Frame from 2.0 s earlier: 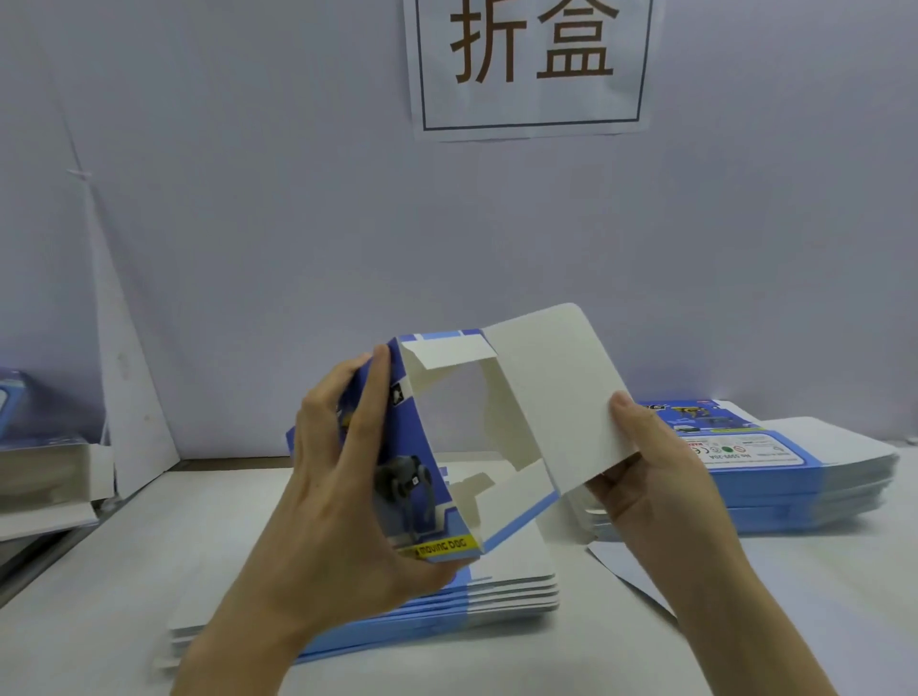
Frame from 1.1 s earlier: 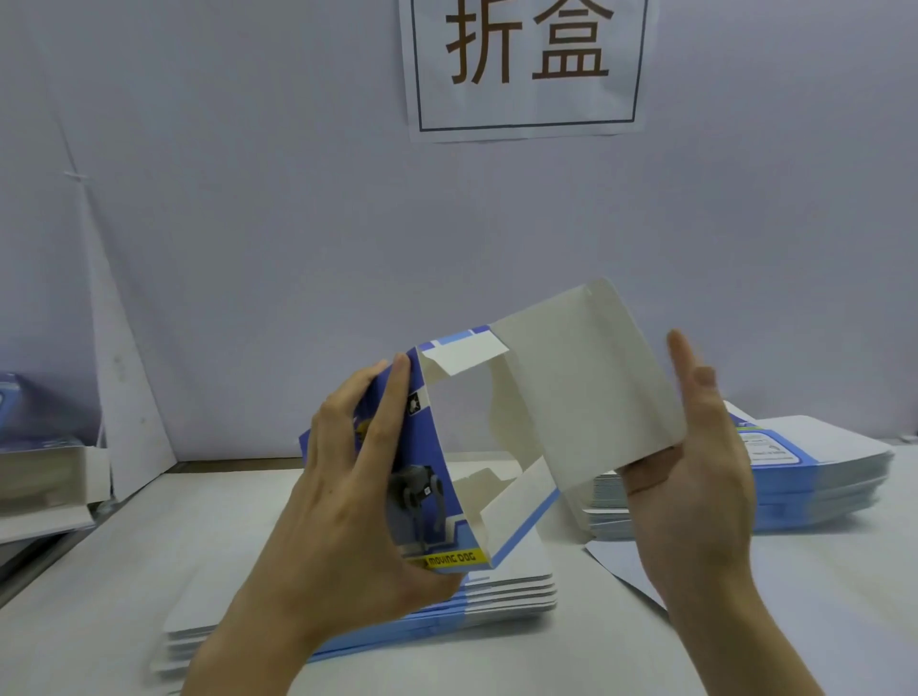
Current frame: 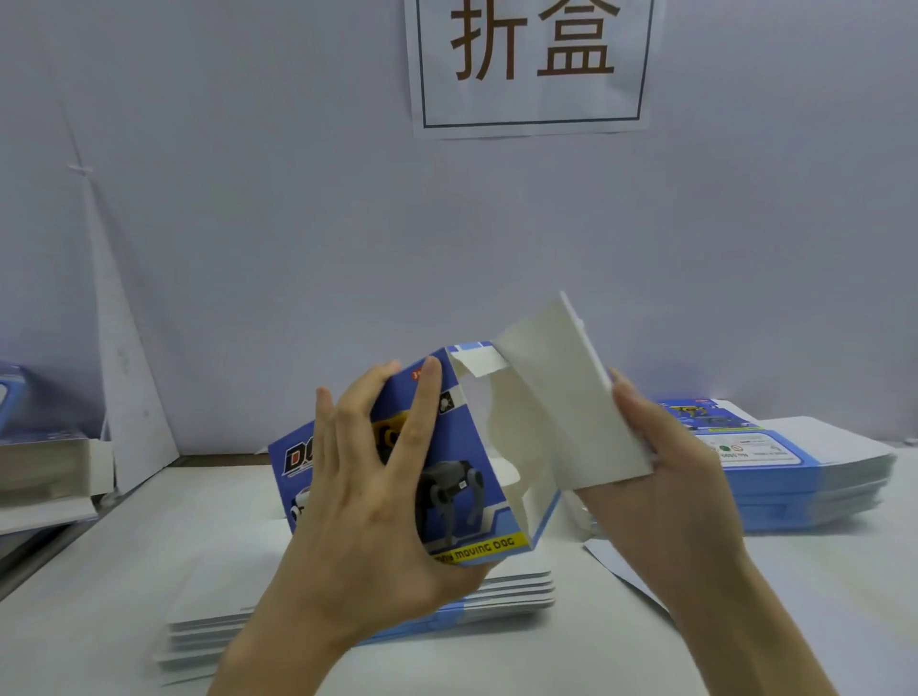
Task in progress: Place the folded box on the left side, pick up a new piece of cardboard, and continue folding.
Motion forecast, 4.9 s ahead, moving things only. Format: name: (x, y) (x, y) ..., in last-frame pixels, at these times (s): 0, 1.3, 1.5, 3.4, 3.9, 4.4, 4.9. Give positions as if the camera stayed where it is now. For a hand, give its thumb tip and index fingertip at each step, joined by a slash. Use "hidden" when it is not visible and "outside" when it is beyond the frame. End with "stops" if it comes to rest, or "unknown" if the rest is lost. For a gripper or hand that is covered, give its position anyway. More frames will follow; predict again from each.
blue robot dog toy box: (423, 459) (393, 468) (395, 473) hidden hidden hidden (455, 432)
left hand: (507, 540)/(428, 355) (513, 521)/(418, 356) (514, 525)/(423, 361) unknown
right hand: (603, 384)/(568, 364) (504, 432)/(486, 363) (514, 435)/(490, 374) unknown

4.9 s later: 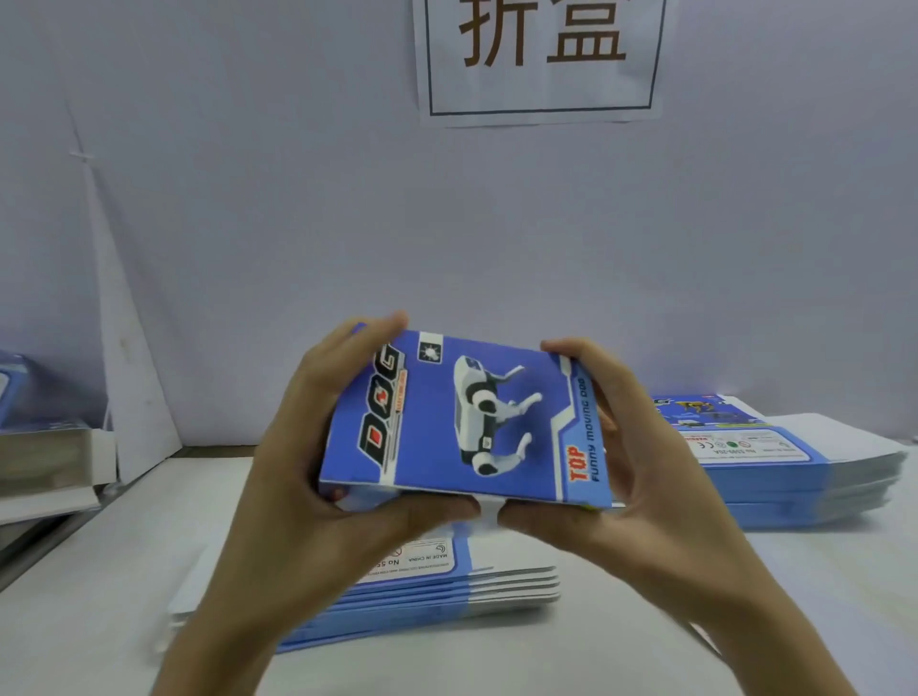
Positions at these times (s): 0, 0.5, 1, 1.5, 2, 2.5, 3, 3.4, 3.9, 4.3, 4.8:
blue robot dog toy box: (466, 423) (514, 521) (482, 491) (458, 458) (509, 478) (515, 558) (497, 513) (487, 505) (498, 508) (514, 512) (518, 463)
left hand: (481, 492)/(409, 304) (446, 439)/(442, 362) (365, 374)/(362, 378) (333, 403)/(293, 383) (475, 436)/(464, 387) (392, 405)/(410, 405) (412, 405)/(405, 403) (387, 417)/(395, 413) (377, 488)/(407, 448) (425, 468)/(449, 460) (564, 550)/(459, 391)
right hand: (496, 519)/(540, 345) (587, 424)/(588, 373) (582, 448)/(566, 330) (615, 499)/(599, 471) (557, 399)/(553, 374) (556, 395)/(540, 435) (571, 379)/(539, 422) (576, 406)/(567, 435) (598, 446)/(585, 449) (608, 471)/(569, 462) (584, 413)/(567, 414)

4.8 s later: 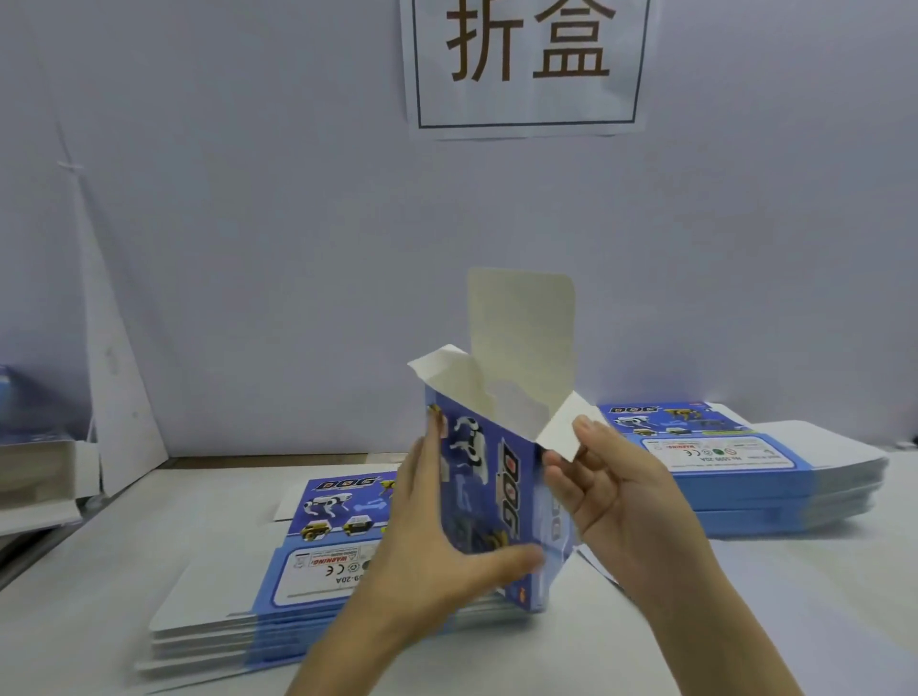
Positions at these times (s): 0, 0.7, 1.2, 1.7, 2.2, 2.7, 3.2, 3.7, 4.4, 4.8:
blue robot dog toy box: (502, 474) (451, 465) (475, 501) (451, 470) (454, 477) (456, 485) (396, 406) (475, 437) (459, 438) (472, 450)
left hand: (547, 561)/(445, 401) (460, 525)/(377, 368) (470, 547)/(423, 386) (453, 563)/(390, 378) (459, 577)/(410, 401) (461, 583)/(426, 395) (455, 494)/(321, 359) (414, 437)/(406, 388) (407, 440)/(416, 470) (421, 451)/(422, 462)
right hand: (568, 423)/(551, 423) (693, 358)/(642, 372) (535, 454)/(522, 478) (644, 380)/(668, 333) (685, 364)/(639, 356) (660, 377)/(621, 378) (606, 425)/(589, 372) (477, 538)/(492, 425) (509, 480)/(516, 400) (502, 491)/(516, 414)

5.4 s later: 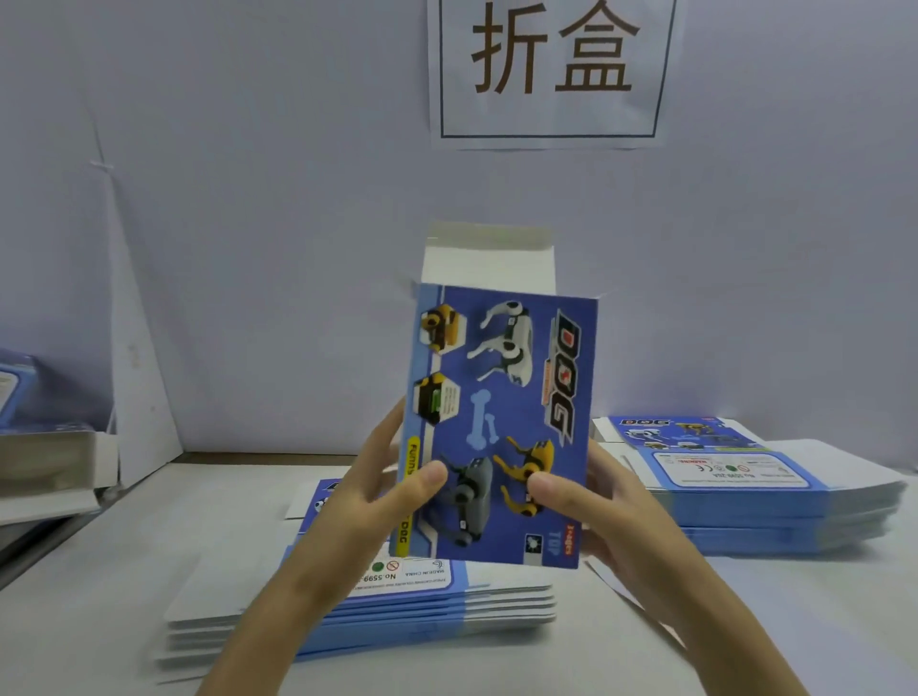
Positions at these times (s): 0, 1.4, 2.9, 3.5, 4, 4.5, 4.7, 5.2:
blue robot dog toy box: (496, 423) (23, 345) stops
blue robot dog toy box: (384, 567) (384, 567) (364, 474) (453, 424) (462, 453) (488, 452) stops
left hand: (442, 462)/(432, 401) (359, 472)/(327, 391) (385, 446)/(392, 442) (341, 379)/(357, 341) (437, 420)/(426, 376) (417, 433)/(394, 411) stops
right hand: (525, 493)/(522, 425) (482, 550)/(471, 560) (565, 409)/(568, 401) (542, 402)/(547, 394) (485, 461)/(461, 443) (577, 428)/(548, 417) (568, 427)/(548, 410) (560, 435)/(544, 412)

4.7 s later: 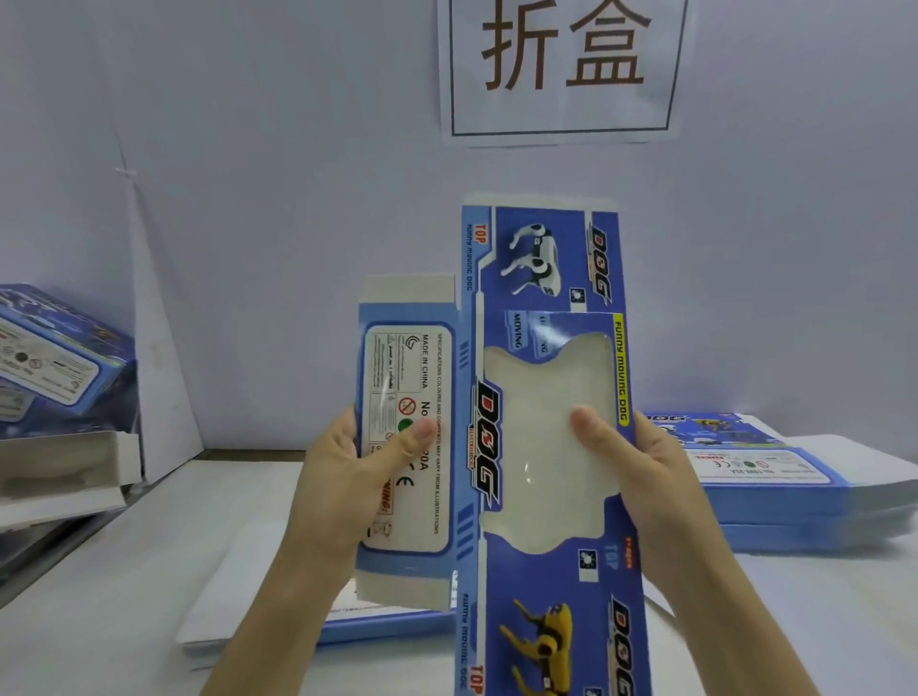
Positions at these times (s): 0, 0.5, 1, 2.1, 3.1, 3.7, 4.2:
blue robot dog toy box: (502, 445) (503, 445) (510, 439) (454, 393) (508, 406) (492, 452) (494, 455)
left hand: (427, 429)/(412, 404) (428, 429)/(413, 401) (426, 421)/(422, 394) (506, 442)/(461, 367) (474, 511)/(425, 367) (477, 541)/(444, 436) (455, 494)/(428, 418)
right hand: (582, 421)/(561, 404) (574, 429)/(558, 406) (587, 426)/(569, 402) (491, 429)/(501, 366) (671, 365)/(595, 370) (577, 433)/(530, 403) (562, 434)/(525, 406)

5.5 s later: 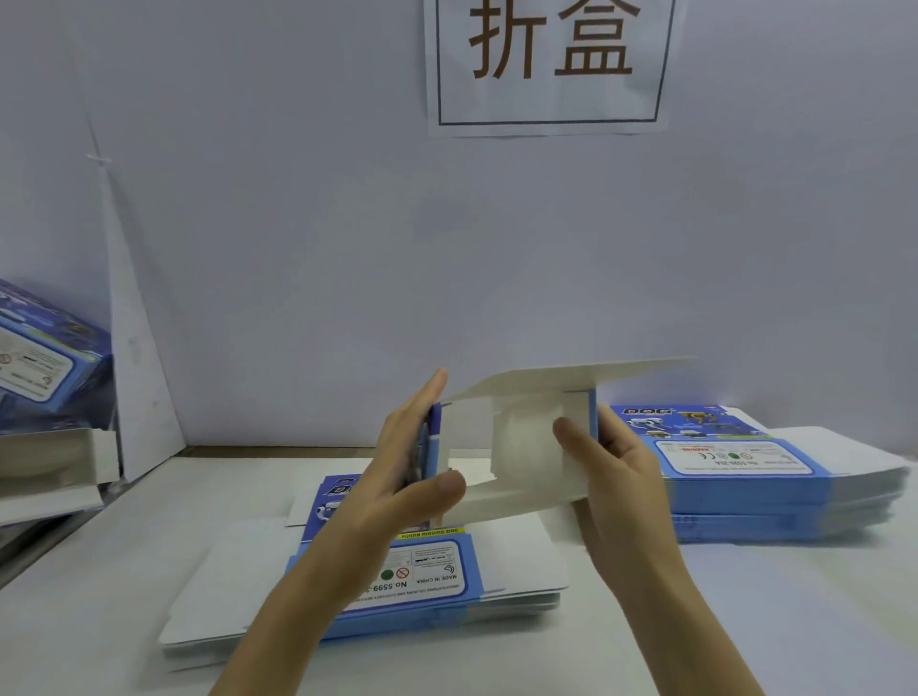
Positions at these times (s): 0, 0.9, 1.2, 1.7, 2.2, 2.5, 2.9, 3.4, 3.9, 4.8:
blue robot dog toy box: (509, 445) (492, 454) (504, 448) (476, 460) (521, 424) (485, 387) (464, 436) (463, 406) (464, 431) (446, 436)
left hand: (473, 498)/(456, 370) (426, 437)/(433, 411) (449, 454)/(446, 485) (381, 436)/(392, 487) (451, 427)/(429, 380) (549, 522)/(425, 359) (501, 501)/(440, 358) (487, 526)/(399, 351) (464, 531)/(402, 345) (458, 521)/(411, 357)
right hand: (551, 428)/(537, 398) (551, 456)/(536, 376) (550, 419)/(565, 362) (551, 446)/(568, 489) (575, 445)/(571, 441) (543, 437)/(537, 457) (529, 434)/(590, 526) (566, 428)/(548, 488) (629, 376)/(608, 359) (622, 384)/(644, 334)

